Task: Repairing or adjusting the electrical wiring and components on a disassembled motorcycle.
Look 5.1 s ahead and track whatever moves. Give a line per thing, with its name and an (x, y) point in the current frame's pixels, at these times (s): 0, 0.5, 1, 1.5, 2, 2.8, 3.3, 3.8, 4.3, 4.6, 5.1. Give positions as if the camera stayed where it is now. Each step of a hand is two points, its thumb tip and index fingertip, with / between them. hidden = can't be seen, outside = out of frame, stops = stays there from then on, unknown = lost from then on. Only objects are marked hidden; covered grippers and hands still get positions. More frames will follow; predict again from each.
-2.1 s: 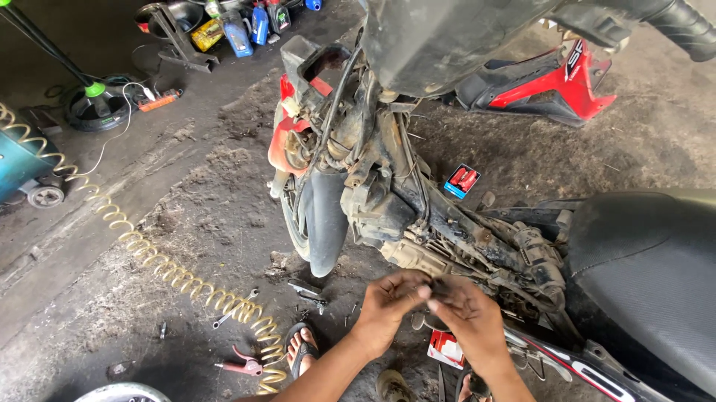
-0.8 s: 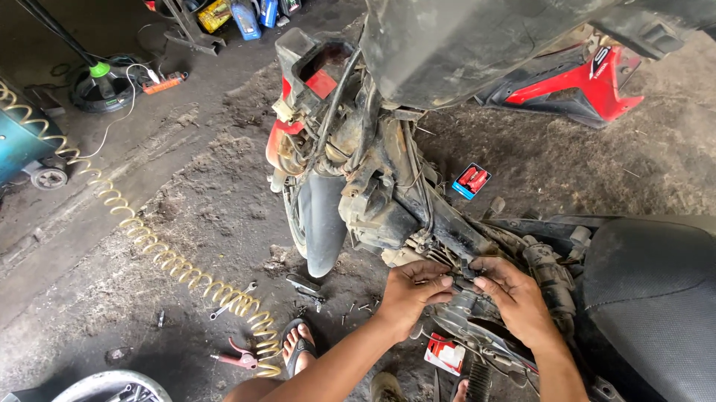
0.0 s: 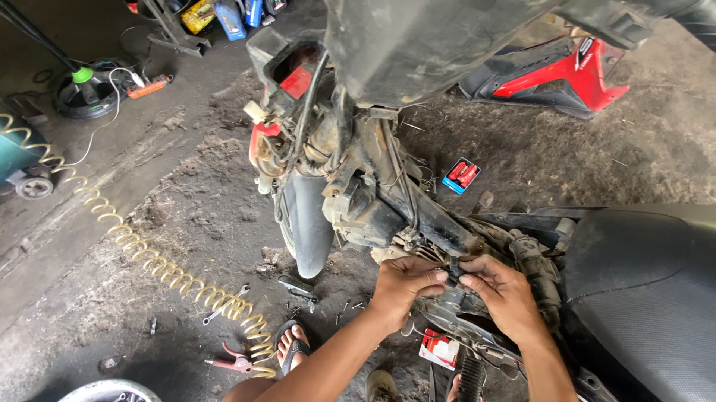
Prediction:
black fuel injector with connector: (452, 272) (448, 272) (444, 282) (444, 274) (442, 288) (438, 293) (438, 295) (432, 294) stops
left hand: (441, 273)/(438, 268) (443, 282)/(438, 274) (435, 284)/(434, 281) (447, 288)/(447, 262) (459, 312)/(444, 273) (448, 315)/(452, 272) (451, 316)/(448, 276) (449, 313)/(442, 277) (442, 313)/(443, 276) (440, 319)/(443, 280) (437, 317)/(439, 282)
right hand: (464, 280)/(462, 269) (461, 281)/(457, 269) (454, 286)/(451, 276) (480, 280)/(475, 280) (460, 295)/(461, 293) (454, 301)/(449, 297) (452, 299)/(450, 297) (447, 297)/(445, 292) (443, 297)/(439, 294) (454, 295)/(444, 295) (438, 311)/(437, 303)

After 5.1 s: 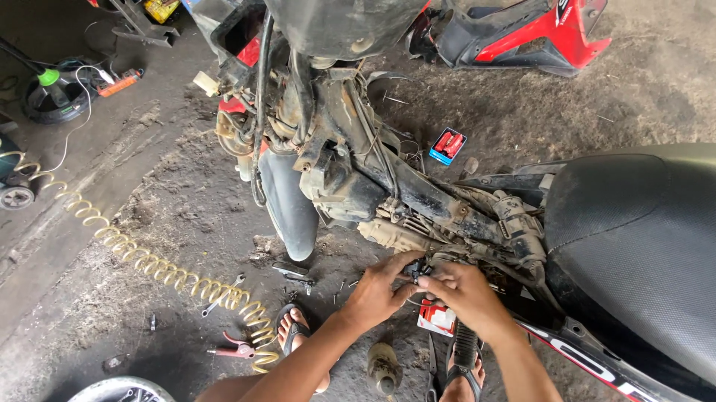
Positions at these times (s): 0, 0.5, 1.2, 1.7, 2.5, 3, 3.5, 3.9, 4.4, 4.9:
black fuel injector with connector: (416, 269) (419, 268) (412, 264) (393, 244) (394, 232) stops
small dark fuel injector: hidden hidden hidden hidden hidden hidden hidden (414, 333) (439, 324) (446, 325)
left hand: (419, 287)/(419, 252) (414, 285)/(414, 247) (406, 281)/(412, 243) (397, 259)/(396, 233) (421, 320)/(423, 319) (439, 290)/(435, 289) (439, 296)/(437, 294) (413, 334)/(411, 329) (434, 333)/(432, 320) (442, 332)/(440, 320)
right hand: (421, 281)/(421, 275) (416, 278)/(421, 285) (424, 264)/(420, 271) (455, 258)/(460, 253) unknown

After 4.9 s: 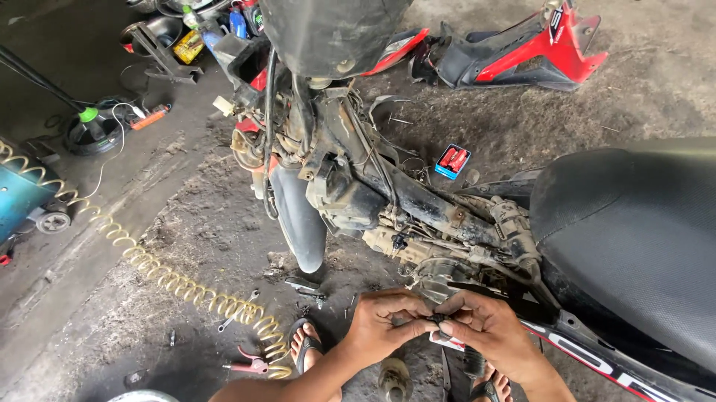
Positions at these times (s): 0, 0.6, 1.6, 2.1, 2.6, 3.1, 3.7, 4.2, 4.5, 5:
black fuel injector with connector: (399, 241) (399, 241) (399, 241) (399, 241) (397, 248) (407, 258) (413, 260) stops
left hand: (430, 324)/(428, 312) (420, 306)/(424, 299) (366, 259)/(366, 257) (376, 260)/(378, 260) (379, 260)/(380, 257) (385, 268)/(387, 263) (395, 269)/(397, 266) (390, 258)/(394, 250) (390, 261)/(392, 251) (391, 265)/(391, 257)
right hand: (445, 325)/(440, 315) (442, 314)/(440, 306) (416, 388)/(423, 389) (394, 272)/(401, 259) (396, 258)/(397, 233) (400, 265)/(402, 241) (412, 271)/(411, 248) (409, 264)/(414, 239) stops

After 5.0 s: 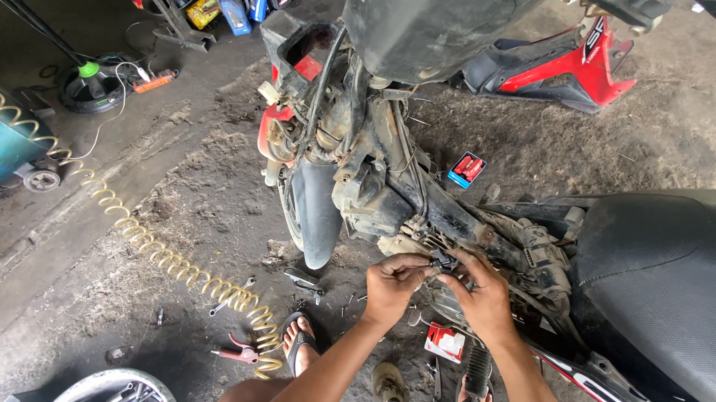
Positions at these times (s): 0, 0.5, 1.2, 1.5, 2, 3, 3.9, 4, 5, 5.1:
black fuel injector with connector: (443, 261) (443, 264) (461, 263) (458, 259) (455, 258) (443, 267) (441, 254) (440, 252) (437, 244) (437, 244)
left hand: (426, 272)/(426, 263) (428, 271)/(425, 260) (421, 260)/(422, 253) (432, 250)/(432, 242) (426, 234)/(427, 240) (425, 266)/(430, 257) (435, 258)/(424, 239) (436, 255)/(424, 239) stops
right hand: (443, 278)/(451, 251) (444, 279)/(452, 252) (457, 282)/(464, 251) (453, 282)/(460, 249) (458, 255)/(456, 250) (444, 239)/(444, 241) (447, 237)/(447, 238) (448, 236)/(449, 237) (457, 239)/(459, 238) (458, 238)/(459, 237)

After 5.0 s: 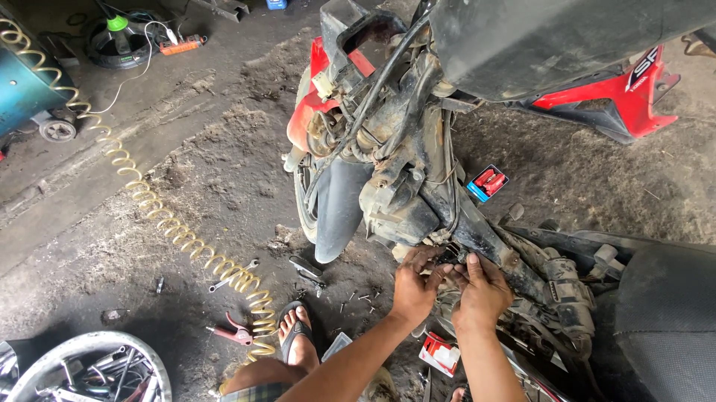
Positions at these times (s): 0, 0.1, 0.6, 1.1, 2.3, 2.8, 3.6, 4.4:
left hand: (446, 268)/(442, 254) (448, 268)/(444, 253) (450, 269)/(444, 252) (449, 269)/(441, 253) (447, 262)/(439, 252) (444, 259)/(437, 249) (432, 261)/(429, 250) (438, 253)/(431, 252)

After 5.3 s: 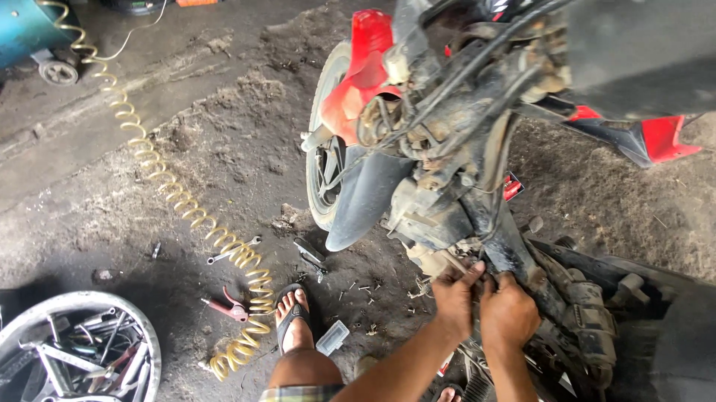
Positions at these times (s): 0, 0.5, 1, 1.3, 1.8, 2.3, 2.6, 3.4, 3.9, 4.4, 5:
left hand: (481, 266)/(473, 262) (479, 261)/(471, 254) (480, 256)/(470, 249) (482, 254)/(470, 250) (480, 247)/(465, 245) (479, 242)/(463, 238) (478, 243)/(466, 240) (481, 245)/(467, 244) (481, 240)/(466, 236) (480, 238)/(462, 229) (475, 242)/(463, 242)
right hand: (487, 276)/(499, 284) (490, 280)/(498, 281) (492, 280)/(500, 278) (490, 278)/(498, 280) (501, 283)/(507, 280) (538, 212)/(540, 202) (555, 207)/(558, 196) (511, 222)/(520, 208) (516, 215)/(519, 217) (535, 228)/(535, 230) (515, 213)/(526, 214)

